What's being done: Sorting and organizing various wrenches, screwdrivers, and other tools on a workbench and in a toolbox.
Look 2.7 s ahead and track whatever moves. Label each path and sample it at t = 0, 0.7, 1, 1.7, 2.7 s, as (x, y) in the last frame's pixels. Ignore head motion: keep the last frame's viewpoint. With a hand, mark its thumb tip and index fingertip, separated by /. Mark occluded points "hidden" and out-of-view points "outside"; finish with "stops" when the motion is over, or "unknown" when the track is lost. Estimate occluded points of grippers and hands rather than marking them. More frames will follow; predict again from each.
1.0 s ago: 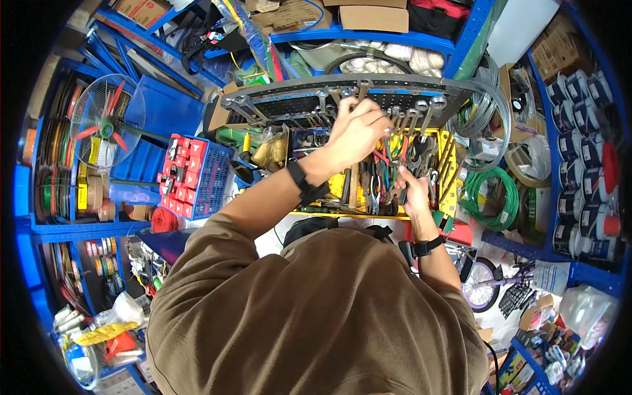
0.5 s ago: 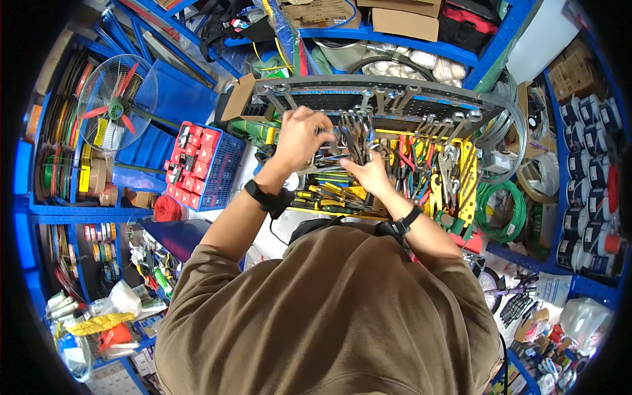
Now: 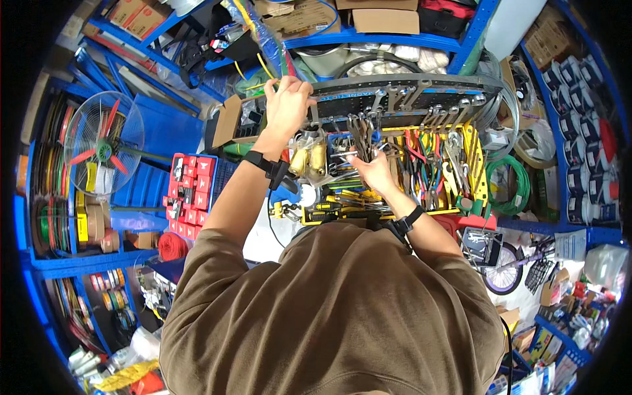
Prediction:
bunch of dark steel wrenches: (363, 141) (392, 152) (416, 158) (390, 171) (256, 197)
large steel wrench: (289, 102) (308, 107) (316, 109) stops
left hand: (315, 100)/(309, 90) (327, 114)/(324, 103) (376, 173)/(373, 159) (378, 142)/(397, 151) (251, 173)/(254, 184)
right hand: (348, 156)/(351, 151) (389, 141)/(380, 145) (407, 150)/(408, 158) (384, 156)/(380, 165) (331, 130)/(341, 133)

